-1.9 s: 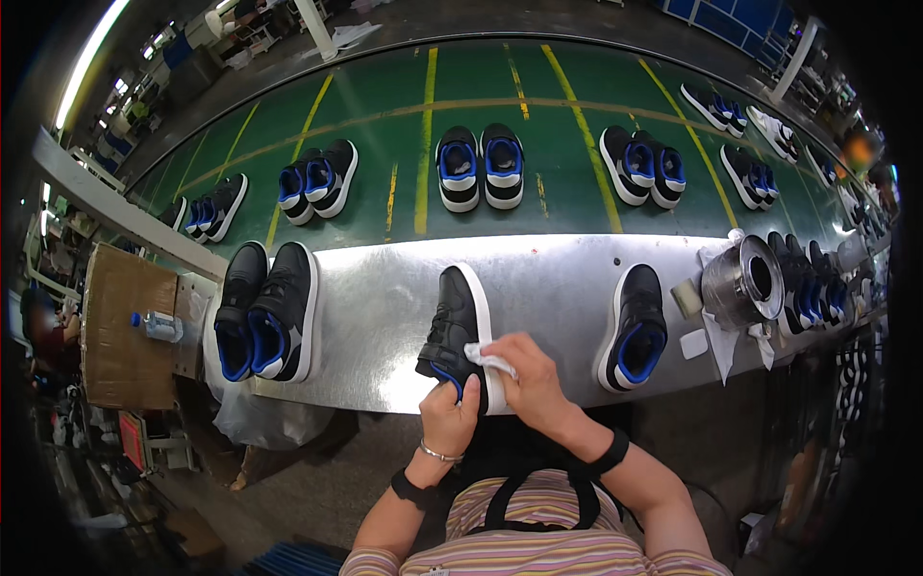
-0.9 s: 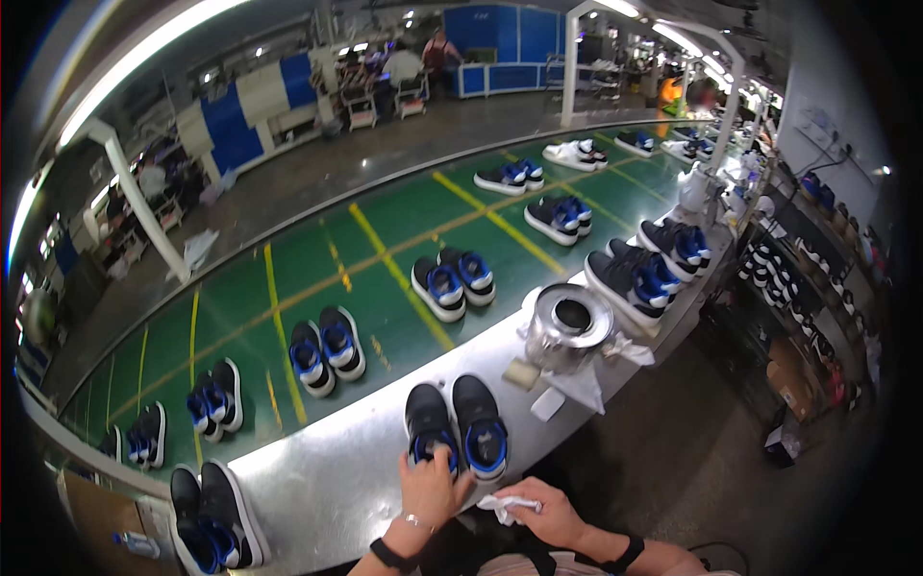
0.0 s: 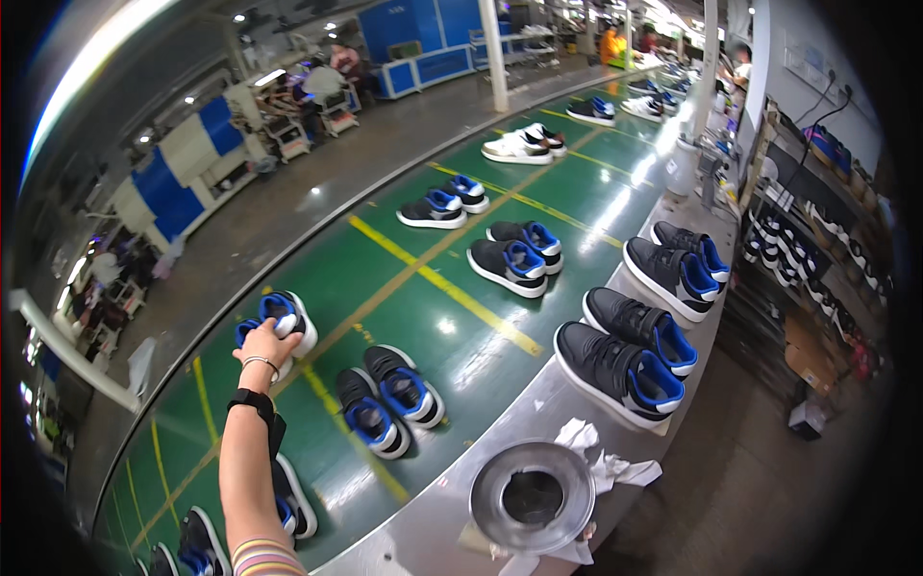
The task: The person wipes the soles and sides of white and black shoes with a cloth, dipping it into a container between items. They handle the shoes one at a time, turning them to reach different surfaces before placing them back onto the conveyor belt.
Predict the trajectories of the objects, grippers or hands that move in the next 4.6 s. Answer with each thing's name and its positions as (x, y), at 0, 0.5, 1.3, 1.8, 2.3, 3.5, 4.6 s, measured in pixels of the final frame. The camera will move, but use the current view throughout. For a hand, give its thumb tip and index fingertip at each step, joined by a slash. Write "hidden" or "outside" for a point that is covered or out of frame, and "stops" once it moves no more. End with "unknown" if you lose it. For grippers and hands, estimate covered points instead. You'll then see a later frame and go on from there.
black sneaker with white sole: (254, 340) (317, 323) stops
black sneaker with white sole: (288, 320) (342, 296) stops
black sneaker with white sole: (508, 266) (508, 266) (511, 270) (278, 575) outside outside outside
black sneaker with white sole: (526, 243) (526, 243) (549, 251) outside outside outside outside
white wiping cloth: hidden hidden outside (554, 480) (537, 467) (399, 556) outside
left hand: (302, 341)/(277, 323) (497, 278)/(491, 249) (546, 271)/(525, 246) outside outside outside outside
right hand: outside (611, 574)/(603, 572) outside/(625, 573) (561, 484)/(561, 467) (544, 465)/(539, 452) (390, 561)/(392, 555) outside

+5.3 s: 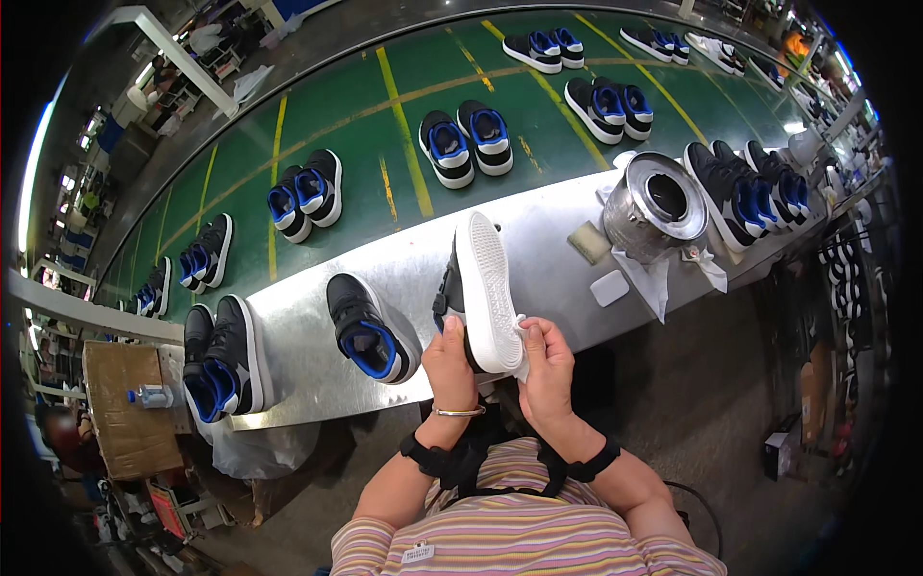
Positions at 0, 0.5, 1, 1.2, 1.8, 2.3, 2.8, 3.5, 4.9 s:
black sneaker with white sole: (371, 330) (371, 330) (357, 320) (381, 361) (386, 377) (379, 371) (358, 365) (325, 309) (310, 354)
black sneaker with white sole: (480, 294) (511, 279) (503, 285) stops
white wiping cloth: (522, 343) (553, 329) (490, 355) (424, 381) (354, 351) (393, 305) (372, 330) (381, 377) (333, 362)
left hand: (446, 318)/(471, 325) (514, 344)/(500, 332) (397, 368)/(378, 365) (380, 400)/(377, 392) (364, 401)/(378, 401) (337, 399)/(358, 393) (324, 400)/(340, 382) (323, 353)/(331, 372) (278, 393)/(294, 373)
right hand: (531, 329)/(516, 328) (573, 306)/(560, 297) (505, 343)/(494, 318) (430, 375)/(418, 356) (360, 335)/(359, 329) (401, 298)/(399, 290) (374, 325)/(370, 320) (379, 356)/(370, 354) (339, 364)/(334, 356)

